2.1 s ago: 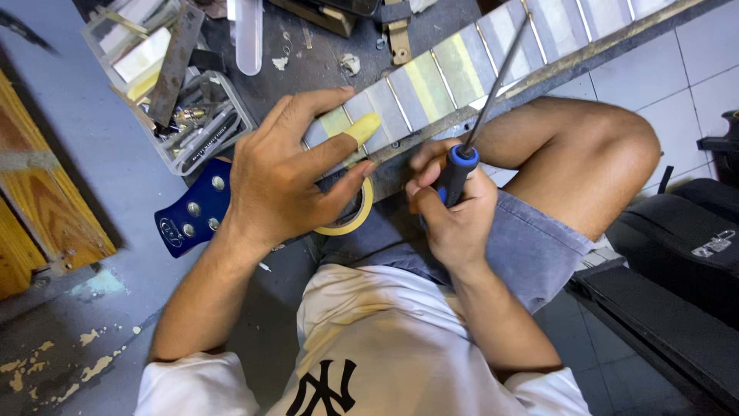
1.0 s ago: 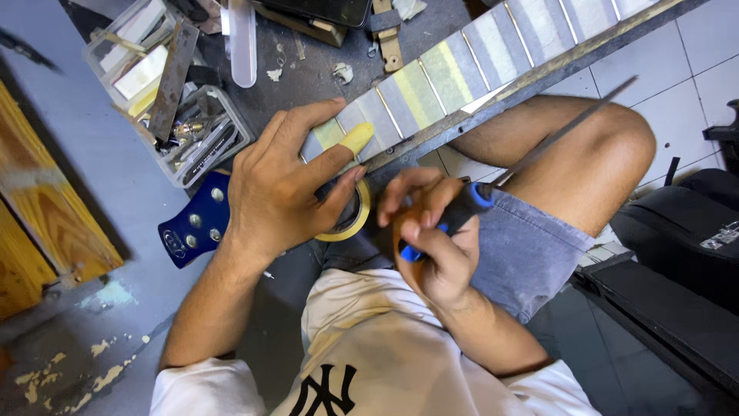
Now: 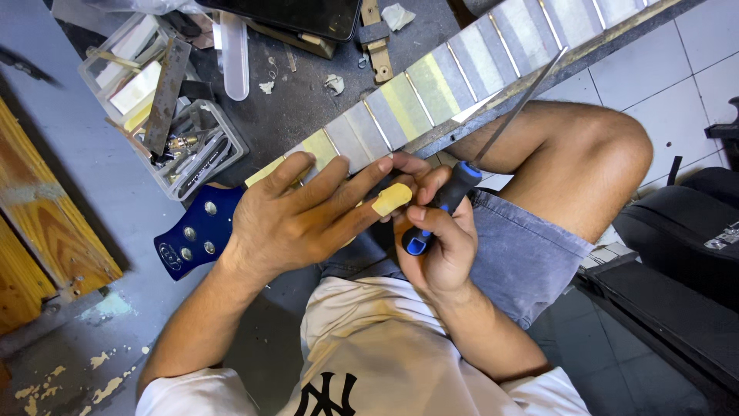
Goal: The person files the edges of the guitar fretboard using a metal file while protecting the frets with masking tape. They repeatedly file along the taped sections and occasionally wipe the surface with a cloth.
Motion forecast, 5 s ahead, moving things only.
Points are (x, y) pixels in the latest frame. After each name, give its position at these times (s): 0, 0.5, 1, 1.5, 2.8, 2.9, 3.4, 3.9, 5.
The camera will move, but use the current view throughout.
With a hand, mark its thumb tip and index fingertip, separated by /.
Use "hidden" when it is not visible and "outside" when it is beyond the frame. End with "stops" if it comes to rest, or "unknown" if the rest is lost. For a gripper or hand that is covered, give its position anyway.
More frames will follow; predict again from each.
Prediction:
metal file with blue and black handle: (477, 161) (476, 159) (528, 183) (529, 184) (521, 237) (518, 231) (525, 213) (495, 201) (461, 172)
strip of pale masking tape: (367, 129) (367, 129) (366, 129) (365, 126) (420, 185) (426, 209) (414, 216) (392, 185) (378, 133)
left hand: (375, 200)/(381, 192) (357, 199)/(386, 201) (404, 165)/(399, 160) (383, 148)/(373, 107) (407, 233)/(396, 175) (408, 250)/(414, 212) (402, 287)/(390, 276) (371, 199)/(354, 198) (365, 110)/(345, 18)
right hand: (414, 214)/(423, 203) (432, 222)/(439, 209) (467, 230)/(477, 219) (470, 234)/(476, 223) (461, 239)/(448, 193) (453, 249)/(439, 179) (439, 201)/(445, 190) (411, 192)/(425, 191) (401, 163)/(404, 175)

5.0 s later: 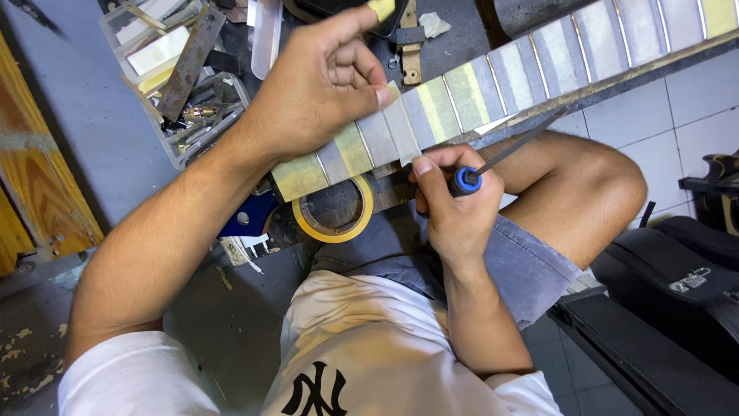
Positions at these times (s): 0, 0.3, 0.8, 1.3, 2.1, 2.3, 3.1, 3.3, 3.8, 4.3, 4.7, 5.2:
metal file with blue and black handle: (478, 173) (516, 200) (521, 175) (527, 154) (421, 242) (405, 224) (376, 205) (371, 204) (378, 227) (389, 246) (486, 280) (444, 267)
strip of pale masking tape: (401, 126) (400, 126) (397, 118) (401, 123) (401, 124) (400, 119) (395, 115) (395, 115) (401, 118) (404, 125) (396, 114) (394, 107)
small metal cutter blade: (497, 125) (497, 125) (497, 125) (500, 122) (404, 153) (392, 138) (382, 108) (382, 107) (391, 137) (402, 159) (477, 208) (434, 176)
left hand: (396, 99)/(391, 8) (393, 109)/(410, 67) (412, 160)/(427, 105) (395, 102)/(404, 72) (398, 86)/(383, 34) (398, 85)/(383, 33) (392, 85)/(385, 23) (392, 86)/(382, 25) (397, 85)/(382, 23) (398, 89)/(384, 13) (402, 151)/(395, 21) (418, 152)/(410, 163)
right hand: (421, 157)/(422, 169) (460, 179)/(461, 190) (489, 149)/(500, 125) (528, 141)/(526, 106) (422, 188)/(434, 157) (427, 174)/(424, 142) (413, 133)/(400, 120) (409, 141)/(404, 114) (414, 166)/(415, 147) (423, 193)/(425, 167) (491, 237)/(487, 214) (445, 216)/(444, 185)

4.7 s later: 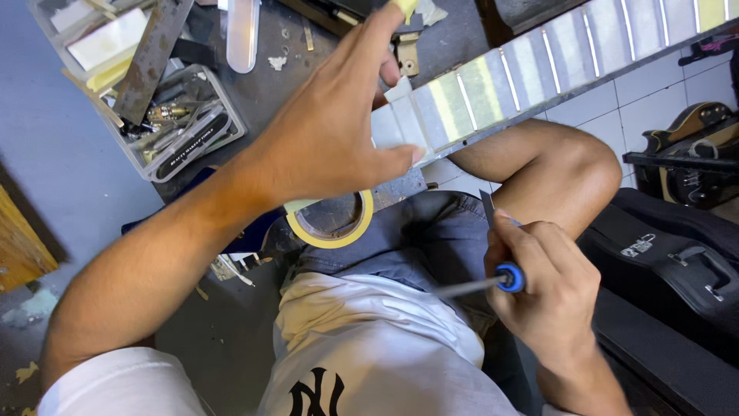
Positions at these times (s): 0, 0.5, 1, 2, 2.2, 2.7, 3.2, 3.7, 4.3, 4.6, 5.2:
metal file with blue and black handle: (499, 281) (465, 275) (455, 269) (526, 244) (531, 245) (543, 249) (585, 169) (564, 158) (571, 163) (577, 169) (589, 194)
strip of pale masking tape: (408, 118) (413, 113) (413, 115) (405, 105) (408, 112) (399, 101) (399, 124) stops
small metal cutter blade: (488, 210) (456, 184) (450, 182) (496, 185) (504, 189) (513, 193) (531, 126) (510, 124) stops
left hand: (413, 156)/(408, 16) (437, 159)/(430, 172) (429, 162)/(430, 171) (413, 153)/(415, 152) (437, 160)/(436, 159) (430, 141)/(424, 148) outside (387, 65)/(370, 17) (339, 56)/outside (292, 32)/outside (415, 154)/(426, 74)
right hand: (500, 237)/(496, 215) (463, 223)/(460, 191) (460, 214)/(451, 182) (502, 202)/(502, 185) (507, 204)/(507, 187) (516, 204)/(517, 191) (533, 142)/(553, 126) (509, 138)/(525, 123) (521, 151)/(536, 137) (534, 154)/(543, 140) (546, 231)/(598, 180)

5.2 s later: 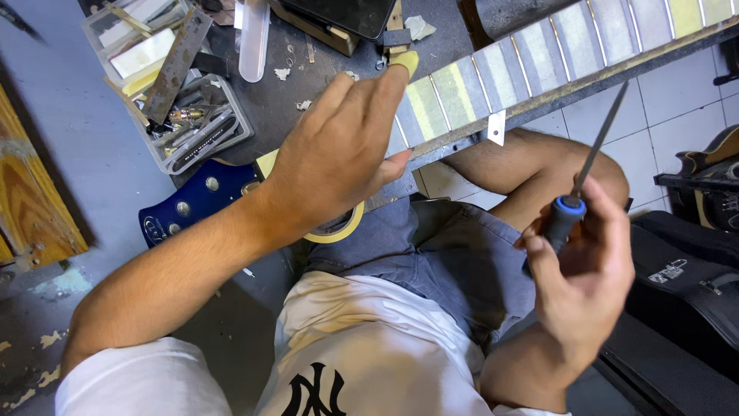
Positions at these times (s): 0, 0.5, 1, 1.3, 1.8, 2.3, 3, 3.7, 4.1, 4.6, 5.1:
metal file with blue and black handle: (575, 194) (461, 206) (438, 215) (420, 172) (417, 159) (419, 163) (416, 151) (426, 186) (426, 181) (443, 197) (421, 160)
left hand: (406, 154)/(406, 76) (386, 177)/(371, 132) (353, 155)/(380, 160) (355, 159)/(375, 164) (357, 172)/(382, 157) (355, 168)/(387, 149) (343, 175)/(379, 155) (357, 171)/(383, 154) (338, 172)/(386, 151) (367, 162)/(365, 161) (346, 175)/(378, 158)
right hand: (533, 231)/(584, 181) (478, 253)/(478, 205) (452, 267)/(459, 220) (431, 232)/(427, 180) (431, 212)/(428, 164) (430, 218)/(425, 175) (428, 221)/(428, 167) (438, 241)/(435, 197) (441, 236)/(434, 194) (450, 243)/(460, 202) (434, 217)/(439, 162)

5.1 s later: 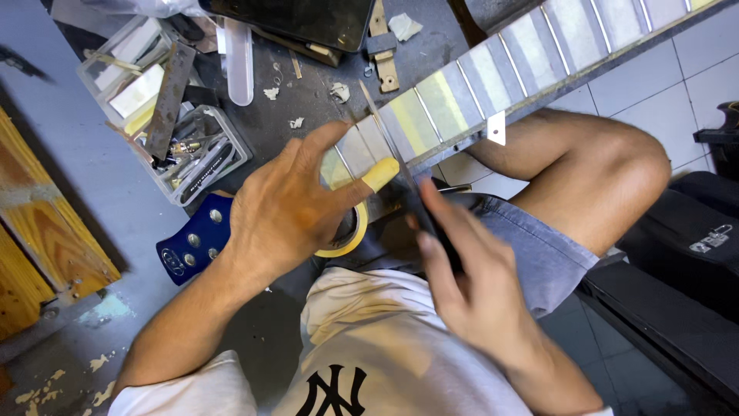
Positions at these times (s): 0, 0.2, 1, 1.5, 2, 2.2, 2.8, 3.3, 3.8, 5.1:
metal file with blue and black handle: (409, 183) (436, 239) (424, 206) (438, 239) (425, 190) (436, 239) (407, 185) (439, 248) (434, 226) (423, 208)
left hand: (341, 195)/(370, 176) (344, 201)/(373, 173) (347, 195)/(356, 185) (334, 196)/(364, 179) (364, 188)/(342, 125) (339, 198)/(366, 179) (341, 197)/(374, 176) (352, 184)/(375, 185) (354, 183)/(376, 185) (337, 178)/(375, 170)
right hand: (427, 240)/(428, 182) (453, 289)/(453, 245) (439, 260)/(442, 206) (455, 291)/(453, 249) (440, 251)/(449, 193) (450, 292)/(456, 249) (423, 247)/(418, 197) (453, 300)/(455, 260) (450, 288)/(452, 243) (441, 267)/(438, 222)

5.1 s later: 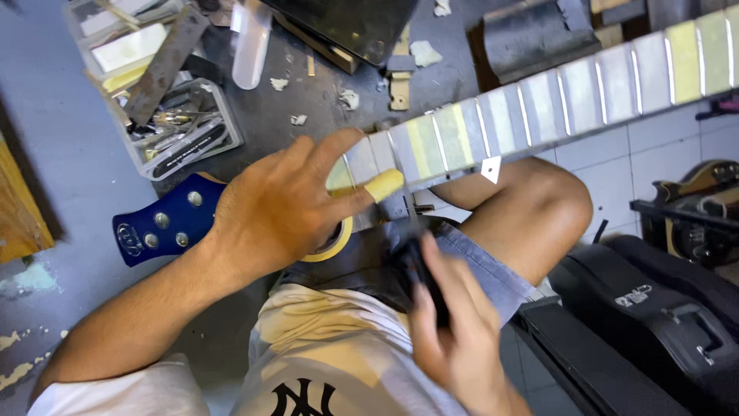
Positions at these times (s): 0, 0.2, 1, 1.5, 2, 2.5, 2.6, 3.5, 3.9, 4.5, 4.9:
metal file with blue and black handle: (415, 229) (410, 207) (406, 185) (401, 184) (414, 222) (427, 263) (416, 232) (422, 254) (422, 211) (423, 198) (413, 247)
left hand: (333, 183)/(374, 183) (338, 174)/(380, 172) (335, 174)/(380, 172) (344, 180)/(378, 171) (330, 193)/(374, 184) (328, 187)/(374, 179) (323, 194)/(380, 181) (322, 202)/(370, 186) (335, 198)/(356, 187) (344, 185)/(351, 198) (337, 178)/(371, 185)
right hand: (422, 289)/(428, 245) (412, 268)/(418, 214) (414, 246)/(417, 190) (406, 251)/(407, 196) (422, 278)/(429, 228) (434, 314)/(443, 269) (425, 289)/(433, 240) (429, 308)/(439, 259) (427, 261)/(437, 213) (426, 250)/(431, 200) (417, 299)/(423, 259)

